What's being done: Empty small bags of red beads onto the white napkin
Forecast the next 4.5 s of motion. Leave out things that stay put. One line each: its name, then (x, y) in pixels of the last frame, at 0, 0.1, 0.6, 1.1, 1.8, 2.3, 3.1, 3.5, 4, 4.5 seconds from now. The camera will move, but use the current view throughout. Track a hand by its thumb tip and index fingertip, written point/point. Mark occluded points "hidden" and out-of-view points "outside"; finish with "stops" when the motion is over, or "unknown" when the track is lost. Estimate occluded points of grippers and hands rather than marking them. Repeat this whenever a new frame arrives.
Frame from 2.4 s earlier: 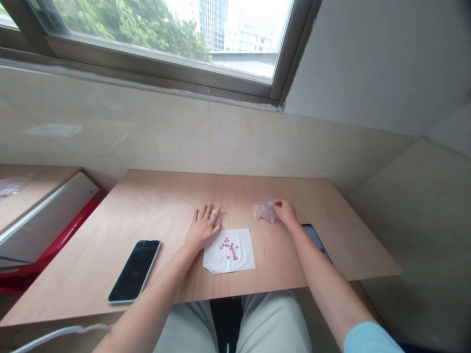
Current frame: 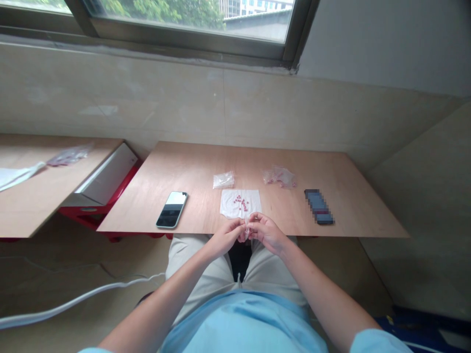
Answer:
small clear bag of red beads: (244, 230) (244, 230) (244, 236) (244, 237) (244, 238) (244, 235) (247, 228) (241, 228) (228, 223) (228, 199)
left hand: (247, 225)/(246, 234) (247, 226)/(245, 235) (244, 230)/(241, 236) (244, 231)/(242, 236) (243, 233)/(242, 236) (242, 229)/(238, 232) (251, 233)/(249, 217) (249, 227)/(248, 218) (238, 215)/(239, 211) (230, 207)/(231, 199)
right hand: (249, 225)/(251, 221) (247, 226)/(249, 223) (245, 231)/(246, 237) (246, 232)/(249, 237) (246, 233)/(250, 237) (248, 232)/(249, 236) (253, 224)/(259, 231) (249, 226)/(248, 228) (258, 215)/(257, 206) (236, 211)/(240, 191)

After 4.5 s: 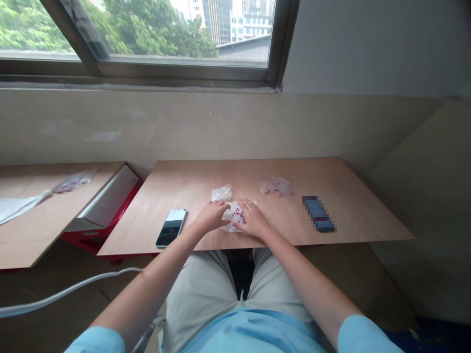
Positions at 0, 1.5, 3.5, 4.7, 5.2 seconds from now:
small clear bag of red beads: (227, 213) (229, 192) hidden hidden hidden
small clear bag of red beads: hidden hidden (247, 241) (241, 253) (243, 256)
left hand: (229, 221)/(231, 213) (233, 196)/(229, 184) unknown
right hand: (235, 224)/(238, 204) (234, 219)/(241, 199) (250, 233)/(249, 234) (243, 247)/(240, 252) (243, 248)/(244, 254)

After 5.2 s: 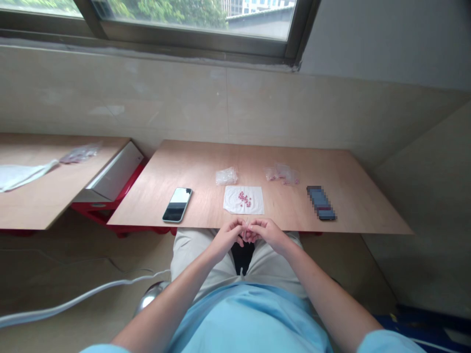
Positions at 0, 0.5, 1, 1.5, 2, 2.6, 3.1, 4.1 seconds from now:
left hand: (248, 226)/(247, 228) (251, 228)/(250, 232) (249, 227)/(247, 233) (250, 234)/(250, 239) (251, 235)/(249, 243) (246, 232)/(243, 238) (259, 246)/(259, 220) (249, 225)/(254, 229)
right hand: (247, 226)/(247, 233) (247, 230)/(250, 233) (247, 230)/(247, 236) (248, 233)/(251, 237) (249, 239)/(253, 242) (250, 235)/(255, 238) (254, 231)/(260, 234) (253, 228)/(251, 233)

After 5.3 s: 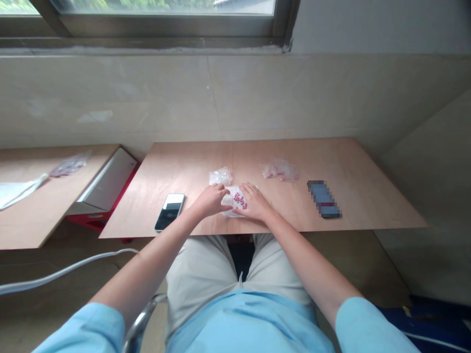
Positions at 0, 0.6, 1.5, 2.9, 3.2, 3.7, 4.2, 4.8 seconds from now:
small clear bag of red beads: (229, 199) (229, 191) (224, 172) hidden hidden hidden hidden hidden
small clear bag of red beads: hidden hidden hidden (264, 169) (260, 193) (244, 221) (247, 225) (240, 239)
left hand: (231, 207)/(231, 196) (234, 195)/(234, 189) (228, 173)/(225, 163) (225, 174)/(215, 158) (238, 191)/(238, 183) (237, 225)/(236, 219) (233, 218)/(233, 219) (243, 228)/(241, 241)
right hand: (235, 211)/(239, 187) (234, 209)/(238, 185) (233, 209)/(238, 184) (264, 169)/(265, 159) (262, 190)/(266, 181) (255, 215)/(255, 216) (248, 218)/(247, 223) (239, 234)/(241, 240)

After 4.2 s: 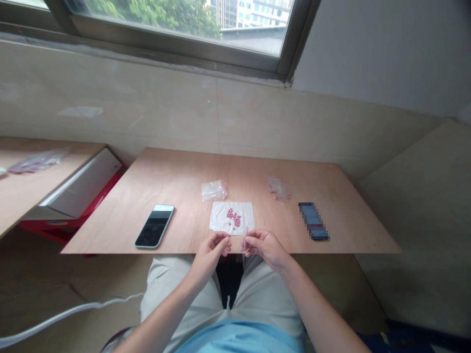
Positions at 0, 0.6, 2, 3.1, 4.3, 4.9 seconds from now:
small clear bag of red beads: (245, 247) (237, 262) (239, 255) (216, 217) (224, 210) (213, 184)
left hand: (231, 238)/(230, 239) (240, 250)/(237, 265) (243, 267)/(242, 239) (220, 224)/(221, 211) (226, 218)/(231, 208) (213, 179)/(215, 179)
right hand: (247, 240)/(244, 244) (237, 257)/(237, 263) (243, 252)/(245, 255) (242, 232)/(248, 208) (229, 227)/(233, 205) (230, 228)/(233, 205)

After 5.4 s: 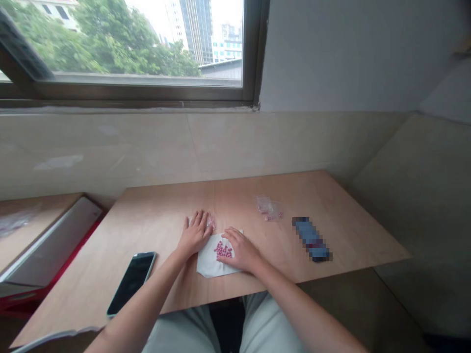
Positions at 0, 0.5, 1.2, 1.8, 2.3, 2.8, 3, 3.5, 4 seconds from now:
small clear bag of red beads: hidden (261, 204) (262, 204) (222, 309) (220, 324) (226, 328) (227, 336) (231, 316) (235, 319)
left hand: (211, 227)/(209, 213) (211, 226)/(210, 213) (207, 225)/(201, 210) (219, 306)/(218, 312) (221, 309)/(220, 320) (225, 314)/(225, 330) (226, 316)/(225, 333) (224, 310)/(226, 309) (237, 331)/(234, 294)
right hand: (218, 261)/(220, 236) (263, 199)/(259, 194) (262, 200)/(260, 200) (222, 304)/(226, 297) (217, 321)/(217, 320) (222, 321)/(229, 322) (222, 324)/(229, 324) (232, 310)/(234, 312) (237, 310)/(242, 318)

